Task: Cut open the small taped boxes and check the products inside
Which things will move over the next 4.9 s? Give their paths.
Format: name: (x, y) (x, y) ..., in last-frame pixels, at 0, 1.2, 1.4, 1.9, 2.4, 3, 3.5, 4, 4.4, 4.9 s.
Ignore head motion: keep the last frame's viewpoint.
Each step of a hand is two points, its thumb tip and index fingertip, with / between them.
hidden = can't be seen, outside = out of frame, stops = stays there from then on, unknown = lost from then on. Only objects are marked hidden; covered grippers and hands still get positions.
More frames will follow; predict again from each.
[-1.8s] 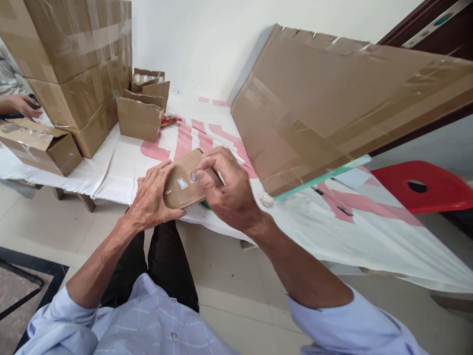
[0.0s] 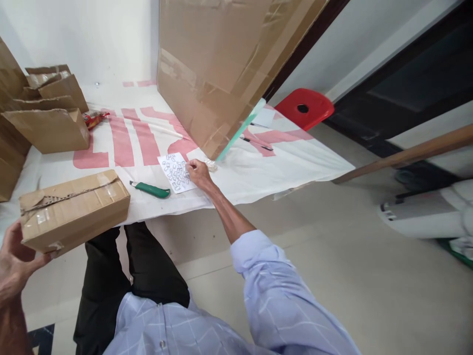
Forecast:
small taped cardboard box: (75, 211) (78, 208) (85, 210) (93, 209) (99, 210) (100, 211) (103, 215) stops
left hand: (59, 252)/(31, 225) (65, 249)/(36, 218) (70, 250)/(39, 213) (96, 244)/(64, 203) (113, 242)/(87, 198) (114, 242)/(89, 198) (114, 243)/(96, 196) stops
right hand: (187, 167)/(187, 169) (193, 184)/(194, 182) (193, 184)/(195, 186) (106, 202)/(96, 201) (103, 206)/(104, 212) (100, 211)/(104, 214) (107, 207)/(108, 213) (111, 209)/(109, 215) (115, 209)/(110, 216) (108, 209)/(108, 213)

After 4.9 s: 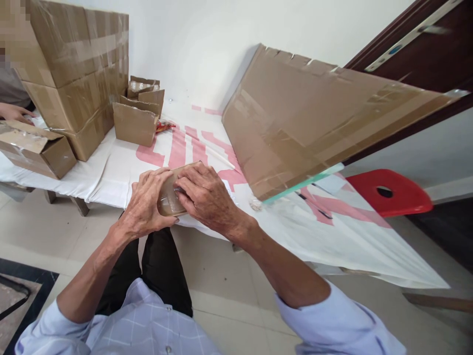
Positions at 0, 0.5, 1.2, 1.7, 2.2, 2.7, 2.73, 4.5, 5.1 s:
small taped cardboard box: (174, 192) (173, 194) (174, 193) (173, 194) (172, 194) (176, 192) (177, 191) (155, 183) (140, 190)
left hand: (171, 217)/(177, 175) (172, 217)/(181, 174) (171, 216)/(177, 176) (171, 216)/(180, 174) (170, 217)/(178, 173) (169, 217)/(176, 174) (169, 216)/(175, 174) (138, 203)/(129, 165) (121, 210)/(105, 179)
right hand: (179, 188)/(175, 191) (183, 182)/(176, 188) (179, 185)/(174, 192) (183, 182)/(175, 189) (182, 185)/(174, 189) (182, 183)/(183, 195) (184, 182)/(186, 193) (240, 202)/(234, 204) (193, 189)/(191, 185)

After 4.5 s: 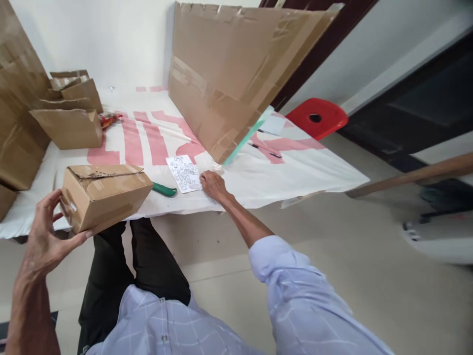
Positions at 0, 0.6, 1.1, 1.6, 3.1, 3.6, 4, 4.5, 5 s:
small taped cardboard box: (106, 196) (97, 207) (99, 210) (101, 209) (99, 217) stops
left hand: (90, 226)/(62, 190) (75, 241)/(46, 213) (69, 242)/(52, 215) (70, 241)/(52, 212) (34, 311)/(39, 306) (12, 328)/(21, 324) (7, 325)/(11, 330) (14, 324)/(15, 317) (14, 321)/(14, 330)
right hand: (202, 178)/(198, 182) (145, 188)/(144, 184) (123, 205)/(126, 202) (130, 191)/(129, 191) (114, 280)/(115, 276) (112, 294)/(113, 288) (157, 247)/(158, 241) (158, 248)/(159, 242) (157, 251)/(158, 244)

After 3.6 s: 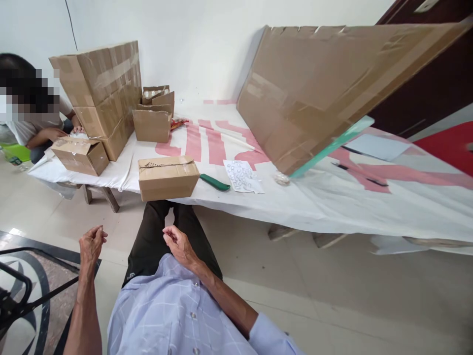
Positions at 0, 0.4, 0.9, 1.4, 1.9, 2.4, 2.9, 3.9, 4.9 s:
green utility knife: (214, 182) (214, 182) (214, 182) (214, 182) (214, 182) (214, 182) (214, 182) (214, 182) (217, 155)
left hand: (103, 228)/(104, 230) (101, 225)/(100, 230) (106, 225)/(104, 224) (106, 223)/(103, 229) (99, 227)/(96, 232) (98, 232)/(95, 239) (130, 196)/(126, 189) (149, 167)/(148, 164) (160, 183)/(151, 164)
right hand: (164, 235)/(163, 235) (207, 215)/(208, 214) (208, 217)/(209, 216) (206, 219)/(207, 218) (204, 220)/(205, 219) (203, 220)/(204, 218) (201, 215)/(199, 222) (186, 180)/(190, 164) (219, 154)/(219, 161)

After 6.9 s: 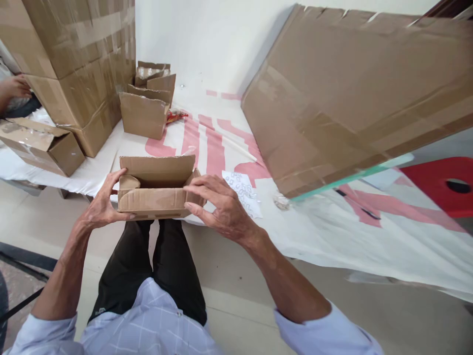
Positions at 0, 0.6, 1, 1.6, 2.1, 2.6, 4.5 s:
yellow snack box: hidden (163, 197) (164, 197) (161, 189) (186, 153) (163, 158) (79, 204)
left hand: (137, 216)/(128, 170) (137, 214)/(132, 170) (139, 214)/(132, 168) (135, 210)/(131, 166) (131, 192)/(129, 157) (145, 161)/(136, 126) (82, 227)/(76, 210)
right hand: (188, 202)/(181, 196) (171, 198)/(168, 194) (176, 193)/(173, 192) (171, 191)/(169, 186) (206, 139)/(193, 128) (174, 154)/(170, 134) (192, 165)/(187, 163)

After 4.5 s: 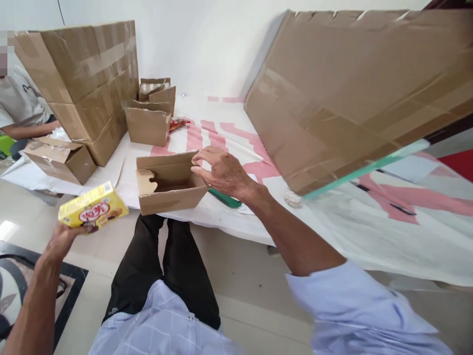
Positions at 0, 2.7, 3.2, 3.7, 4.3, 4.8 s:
yellow snack box: (93, 208) hidden hidden hidden (141, 166) (177, 106)

